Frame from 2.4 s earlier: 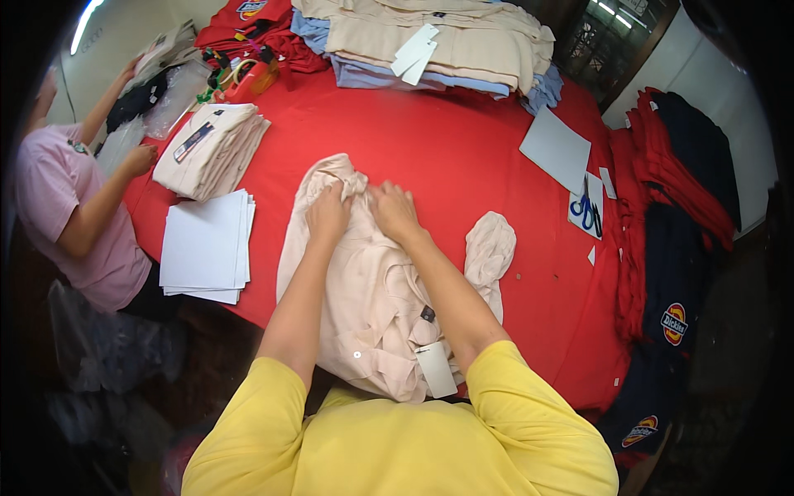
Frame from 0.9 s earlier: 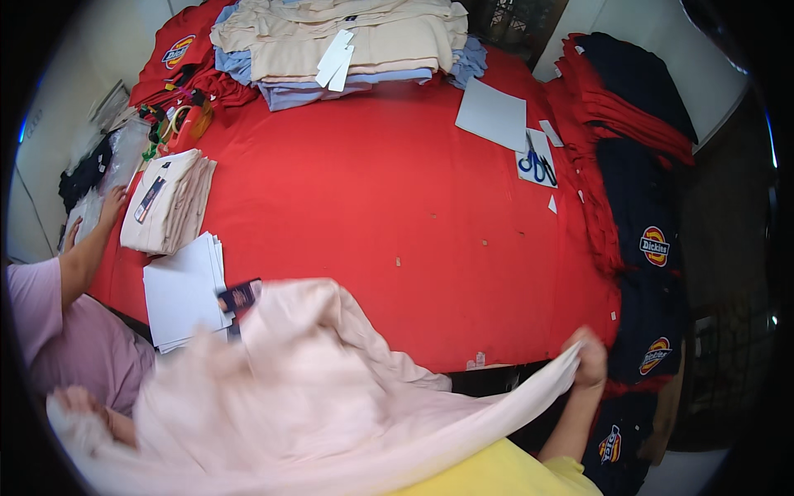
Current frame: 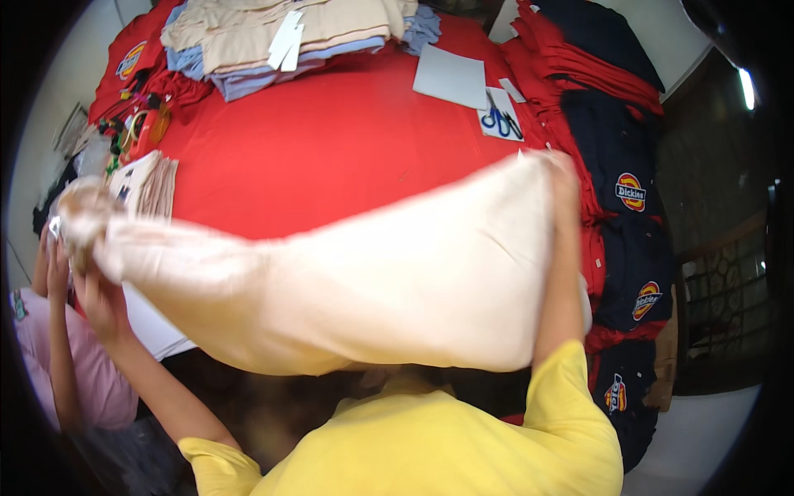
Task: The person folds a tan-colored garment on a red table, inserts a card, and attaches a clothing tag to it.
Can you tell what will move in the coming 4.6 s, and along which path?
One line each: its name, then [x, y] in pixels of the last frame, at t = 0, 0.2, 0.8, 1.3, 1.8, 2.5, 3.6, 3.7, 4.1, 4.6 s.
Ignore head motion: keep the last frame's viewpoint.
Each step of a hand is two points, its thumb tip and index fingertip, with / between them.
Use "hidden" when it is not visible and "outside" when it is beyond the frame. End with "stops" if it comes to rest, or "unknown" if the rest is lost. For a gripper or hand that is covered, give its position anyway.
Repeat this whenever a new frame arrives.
tan long-sleeved shirt: [372, 285] [342, 240] [368, 239] [369, 248] [354, 233] [369, 233] [354, 212] [343, 213] [355, 232] [349, 233]
left hand: [86, 263]/[82, 238] [129, 122]/[130, 113] [293, 179]/[278, 159] [290, 174]/[275, 153] [358, 143]/[360, 132] [385, 127]/[386, 130] [260, 117]/[263, 117] [226, 161]/[229, 169] [219, 341]/[221, 355] [230, 307]/[225, 302]
right hand: [547, 161]/[540, 154] [455, 134]/[459, 129] [433, 144]/[435, 134] [551, 310]/[571, 311] [392, 154]/[400, 152] [444, 158]/[444, 155] [456, 125]/[462, 111] [467, 144]/[468, 130] [502, 299]/[520, 297] [536, 288]/[538, 290]

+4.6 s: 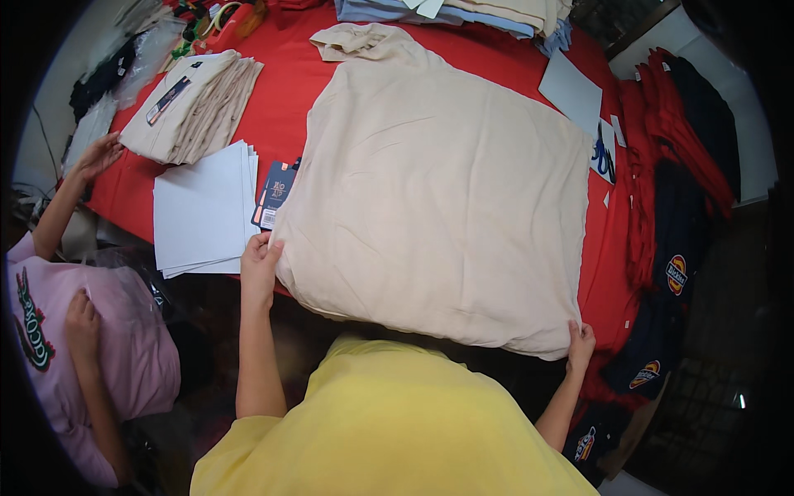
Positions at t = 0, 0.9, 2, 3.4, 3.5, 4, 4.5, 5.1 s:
tan long-sleeved shirt: [434, 205] [421, 202] [430, 169] [409, 147] [400, 143] [415, 182] [415, 182] [414, 163]
cardboard insert sheet: [572, 92] [572, 92] [572, 92] [588, 62] [575, 58] [349, 181] [334, 179] [339, 171]
left hand: [278, 241]/[272, 232] [259, 271]/[247, 248] [291, 112]/[282, 114] [328, 174]/[330, 157] [288, 216]/[288, 200] [260, 230]/[252, 215] [340, 220]/[328, 198] [362, 192]/[330, 159]
right hand: [572, 322]/[572, 324] [566, 341]/[570, 339] [541, 140]/[553, 124] [616, 86]/[611, 75] [623, 106]/[615, 94] [417, 140]/[410, 135] [411, 134]/[407, 129] [413, 89]/[409, 76]

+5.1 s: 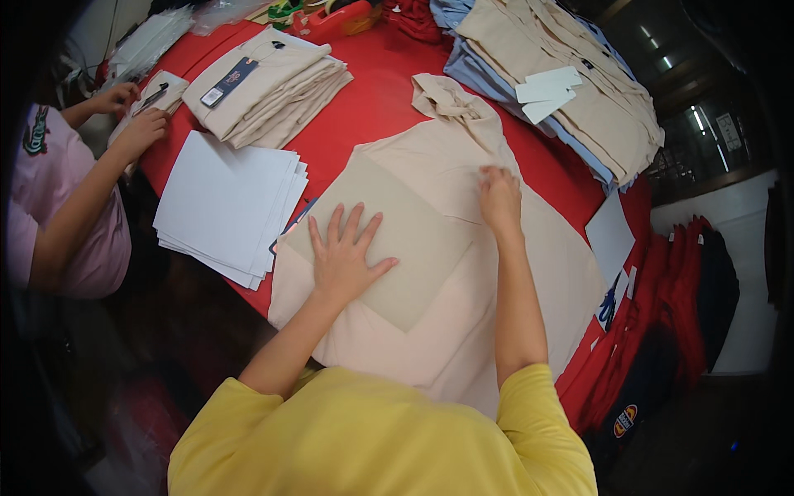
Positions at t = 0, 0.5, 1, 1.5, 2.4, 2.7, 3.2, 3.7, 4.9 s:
tan long-sleeved shirt: [465, 285] [462, 316] [463, 338] [497, 363] [450, 365] [438, 373] [435, 369] [425, 406] [417, 367]
left hand: [393, 263]/[378, 218] [382, 263]/[366, 220] [346, 243]/[365, 211] [350, 234]/[350, 232] [349, 258]/[353, 245] [355, 268]/[364, 259] [367, 273]/[375, 243] [364, 272]/[376, 241] [387, 182]/[387, 208]
right hand: [482, 184]/[485, 169] [451, 198]/[440, 178] [395, 255]/[381, 234] [568, 372]/[572, 368] [455, 320]/[465, 303] [383, 431]/[365, 417] [492, 348]/[509, 329] [529, 382]/[526, 362] [536, 251]/[497, 216]

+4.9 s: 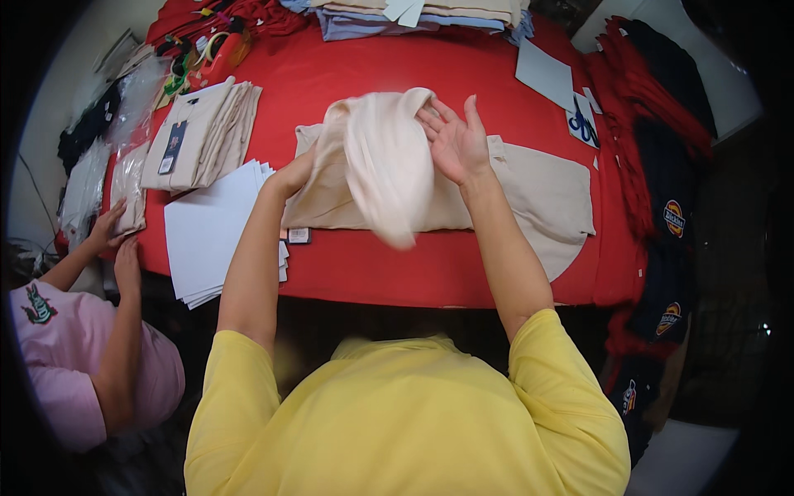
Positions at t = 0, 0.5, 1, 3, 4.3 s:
tan long-sleeved shirt: [416, 192] [448, 188] [463, 187] [468, 179] [426, 172]
left hand: [328, 131]/[344, 156] [336, 167]/[331, 158] [317, 157]/[311, 152] [347, 174]/[355, 165] [465, 195]/[467, 170]
right hand: [468, 97]/[423, 97] [551, 269]/[557, 262] [580, 170]/[584, 175] [567, 214]/[574, 202] [520, 201]/[522, 192]

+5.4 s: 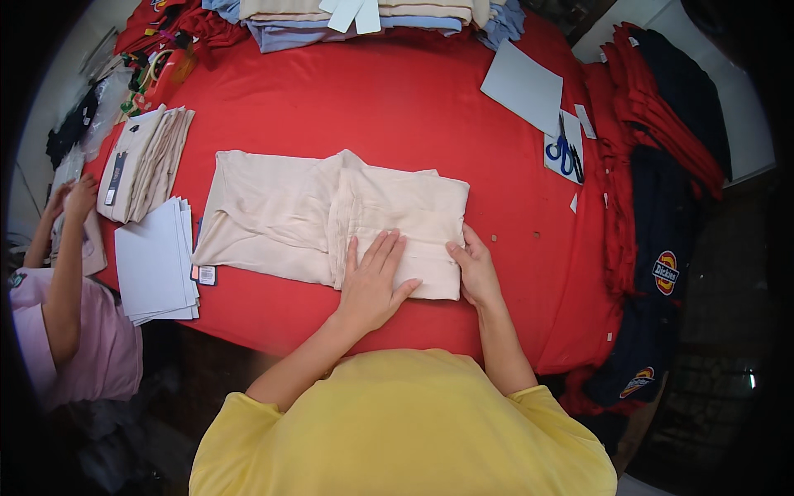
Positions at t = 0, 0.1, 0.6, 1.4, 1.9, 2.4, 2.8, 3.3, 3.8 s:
tan long-sleeved shirt: [335, 223] [330, 224] [324, 221] [327, 215] [318, 216] [325, 211] [327, 217] stops
left hand: [423, 285]/[412, 243] [422, 275]/[404, 233] [395, 250]/[403, 226] [360, 238]/[359, 214] [358, 237]/[358, 216] [351, 208]/[345, 202] [351, 215]/[353, 209] [344, 204]/[351, 208] [352, 209]/[352, 208]
right hand: [447, 243]/[442, 226] [438, 249]/[432, 225] [422, 224]/[420, 223] [450, 195]/[445, 189] [359, 194]/[366, 192] [366, 178]/[369, 178] [385, 191]/[384, 192] [376, 217]/[375, 215] [377, 216]/[376, 214]

